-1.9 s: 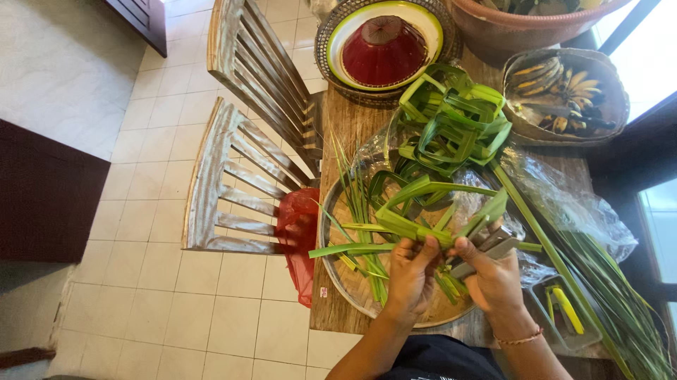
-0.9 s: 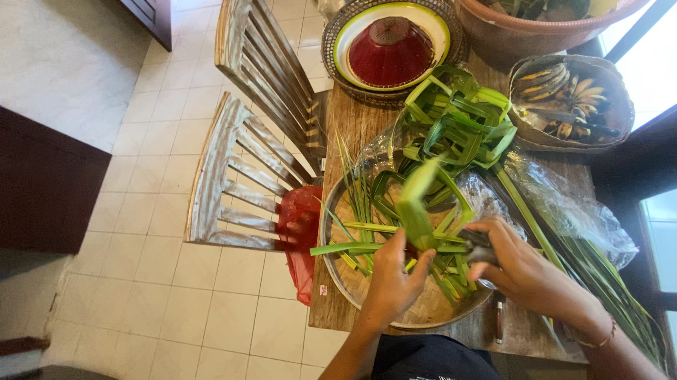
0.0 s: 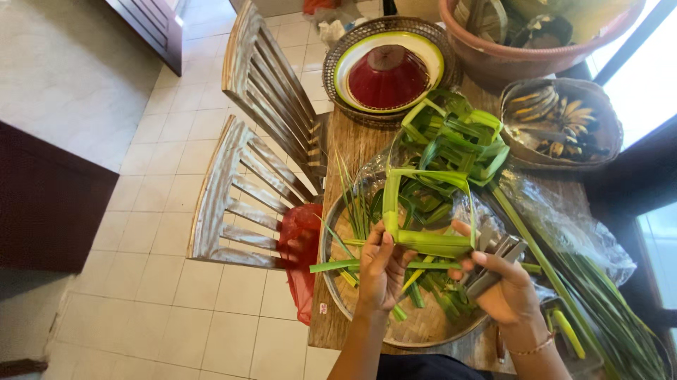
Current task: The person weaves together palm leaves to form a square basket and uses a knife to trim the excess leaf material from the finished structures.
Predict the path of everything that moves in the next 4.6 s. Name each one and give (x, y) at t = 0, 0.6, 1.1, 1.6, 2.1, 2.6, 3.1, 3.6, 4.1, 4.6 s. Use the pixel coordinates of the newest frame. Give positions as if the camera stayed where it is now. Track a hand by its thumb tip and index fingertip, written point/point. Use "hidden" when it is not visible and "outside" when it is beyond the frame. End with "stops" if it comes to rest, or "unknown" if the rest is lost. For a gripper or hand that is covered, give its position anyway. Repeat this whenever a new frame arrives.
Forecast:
grey metal stapler: (495, 264) (498, 256) (495, 253) (488, 250) (456, 267) (502, 254) (495, 248) (456, 262) (502, 226) (493, 206)
green square palm-leaf frame: (428, 212) (441, 220) (434, 210) (437, 204) (463, 215) (437, 219) (434, 208) (447, 208) (428, 190) (447, 168)
left hand: (387, 234)/(390, 224) (382, 236)/(392, 222) (453, 266)/(447, 257) (436, 253)/(422, 238) (438, 268)/(432, 249) (385, 230)/(396, 218) (444, 257)/(439, 246) (435, 258)/(431, 227) (425, 245)/(431, 225) (406, 221)/(404, 212)
right hand: (480, 254)/(458, 224) (481, 254)/(460, 223) (470, 248)/(468, 236) (470, 262)/(475, 223) (451, 279)/(450, 253) (483, 245)/(465, 222) (454, 249)/(450, 245) (456, 279)/(448, 242) (487, 228)/(486, 212) (477, 190)/(480, 192)

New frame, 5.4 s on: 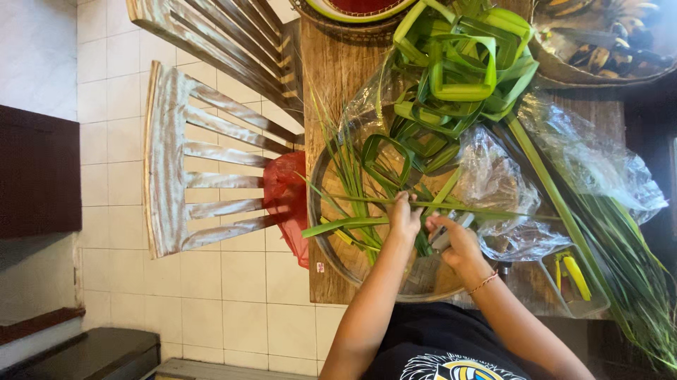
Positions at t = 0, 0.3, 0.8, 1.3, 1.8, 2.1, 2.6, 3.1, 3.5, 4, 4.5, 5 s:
grey metal stapler: (449, 231) (459, 225) (519, 218) (526, 221) (521, 234) (531, 236) (537, 267) (538, 249) (547, 239) (510, 247) (514, 253) (519, 247)
yellow-green palm leaf piece: (434, 206) (441, 206) (441, 230) (425, 251) (423, 344) (441, 353) outside (456, 320) (453, 327) (451, 322) (451, 346) (472, 372)
left hand: (408, 188)/(405, 189) (412, 196)/(405, 190) (353, 211)/(343, 195) (304, 258)/(304, 243) (313, 236)/(339, 240) (348, 234)/(361, 246) (387, 248)/(401, 251) (419, 272)/(409, 282) (399, 267)/(394, 276) (426, 289)/(431, 280) (451, 306)/(442, 301) (453, 307)/(451, 293)
right hand: (436, 217)/(434, 215) (451, 206)/(450, 203) (522, 193)/(514, 183) (527, 191)/(521, 184) (506, 229)/(497, 202) (512, 234)/(503, 202) (525, 259)/(506, 242) (518, 262)/(510, 242) (517, 247)/(518, 227) (473, 271)/(484, 246) (472, 273)/(486, 256) (486, 261)/(484, 242)

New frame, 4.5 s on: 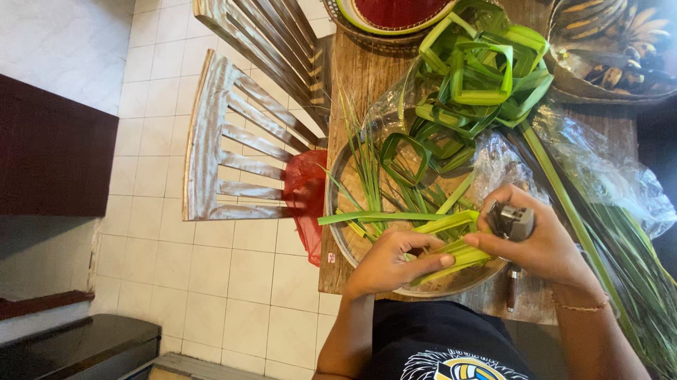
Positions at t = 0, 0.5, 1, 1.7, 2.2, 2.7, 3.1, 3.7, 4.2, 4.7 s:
grey metal stapler: (511, 221) (514, 211) (504, 211) (483, 232) (482, 230) (481, 229) (494, 227) (463, 238) (475, 231) (509, 224)
yellow-green palm leaf piece: (450, 245) (459, 253) (451, 253) (428, 203) (442, 202) (439, 181) (455, 172) (452, 184) (454, 187) (445, 178)
left hand: (452, 262)/(445, 262) (455, 266)/(453, 258) (448, 261)/(443, 259) (452, 230)/(442, 227) (447, 234)/(447, 217) (445, 222)/(445, 213) (453, 230)/(444, 218) (439, 234)/(431, 202) (433, 233)/(437, 218) (381, 197)/(393, 182)
right hand: (473, 239)/(486, 224) (485, 221)/(484, 209) (479, 220)/(473, 205) (457, 235)/(461, 216) (447, 259)/(455, 237) (467, 210)/(464, 203) (466, 217)/(473, 211) (459, 256)/(452, 212) (454, 251)/(453, 216) (491, 212)/(478, 177)

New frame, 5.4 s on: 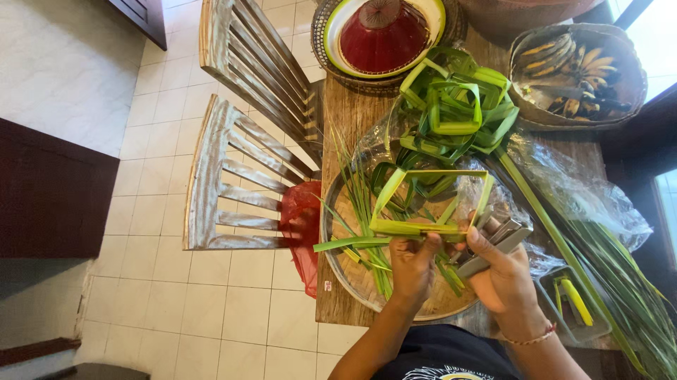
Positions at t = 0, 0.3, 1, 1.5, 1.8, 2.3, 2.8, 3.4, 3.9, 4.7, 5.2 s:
grey metal stapler: (494, 246) (486, 253) (490, 253) (481, 249) (481, 251) (492, 255) (485, 254) (500, 245) (468, 251) (493, 242) (486, 244)
yellow-green palm leaf piece: (432, 204) (422, 210) (430, 212) (413, 210) (410, 208) (431, 212) (437, 212) (441, 203) (449, 198) (437, 189) (425, 189)
left hand: (435, 232)/(435, 229) (439, 242)/(442, 241) (449, 254)/(452, 254) (423, 240)/(433, 225) (429, 239)/(434, 228) (432, 243)/(439, 238) (438, 250)/(441, 246) (456, 249)/(447, 236) (443, 253)/(426, 222) (395, 217)/(404, 209) (394, 231)/(409, 217)
right hand: (475, 235)/(469, 221) (473, 243)/(466, 225) (473, 257)/(465, 238) (460, 249)/(447, 217) (455, 249)/(452, 205) (480, 247)/(460, 214) (486, 243)/(466, 223) (478, 234)/(475, 228) (467, 275)/(460, 224) (477, 231)/(469, 210) (480, 229)/(465, 205)

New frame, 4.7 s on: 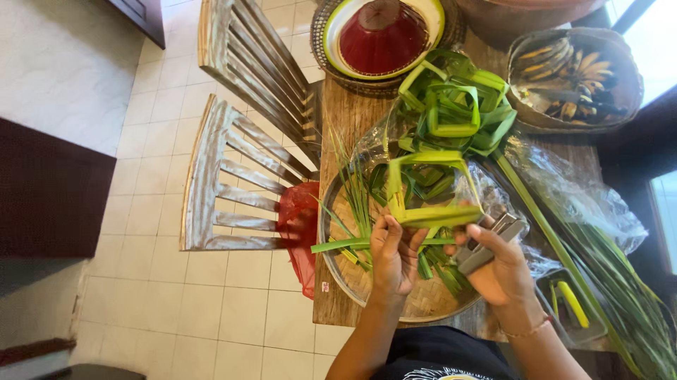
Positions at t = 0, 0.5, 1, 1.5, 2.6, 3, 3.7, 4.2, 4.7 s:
grey metal stapler: (489, 242) (482, 244) (471, 257) (506, 244) (490, 246) (487, 244) (500, 241) (514, 237) (459, 252)
yellow-green palm leaf piece: (434, 190) (421, 190) (425, 200) (454, 195) (435, 221) (433, 227) (453, 211) (457, 206) (449, 197)
left hand: (392, 218)/(401, 210) (391, 232)/(405, 218) (459, 242)/(456, 236) (448, 246)/(448, 236) (454, 246)/(448, 241) (466, 252)/(458, 240) (450, 242)/(445, 231) (459, 249)/(446, 232) (440, 247)/(431, 221)
right hand: (473, 232)/(465, 211) (477, 229)/(461, 206) (475, 233)/(455, 220) (489, 256)/(475, 234) (477, 236)/(477, 208) (477, 229)/(473, 217) (480, 230)/(481, 219) (475, 233)/(484, 215) (459, 270)/(451, 227)

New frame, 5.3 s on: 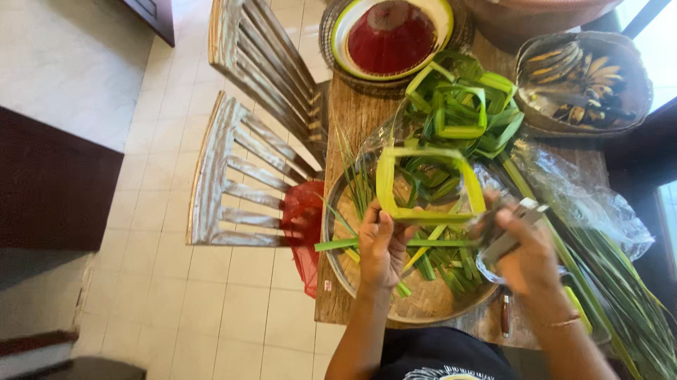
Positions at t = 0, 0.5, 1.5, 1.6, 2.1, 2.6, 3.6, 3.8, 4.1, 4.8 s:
grey metal stapler: (509, 228) (487, 247) (484, 238) (465, 245) (465, 253) (521, 160) (470, 247) (461, 251) (461, 249) (494, 253)
yellow-green palm leaf piece: (427, 186) (434, 206) (435, 196) (444, 200) (455, 205) (467, 156) (463, 124) stops
long green palm leaf strip: (423, 243) (423, 243) (423, 243) (423, 243) (423, 243) (423, 243) (423, 241) (428, 226) (454, 222) (441, 233)
left hand: (384, 215)/(391, 203) (445, 234)/(447, 225) (436, 244)/(419, 223) (441, 247)/(429, 232) (446, 251)/(436, 238) (443, 190)/(455, 172) (420, 241)/(431, 238) (430, 229)/(439, 227) (437, 230)/(442, 227) (315, 239)/(331, 219)
right hand: (499, 219)/(491, 203) (475, 234)/(468, 224) (468, 259)/(474, 223) (461, 268)/(458, 225) (461, 276)/(453, 237) (504, 152)/(501, 146) (459, 235)/(462, 236) (453, 233)/(455, 236) (461, 227)/(466, 224) (480, 231)/(484, 225)

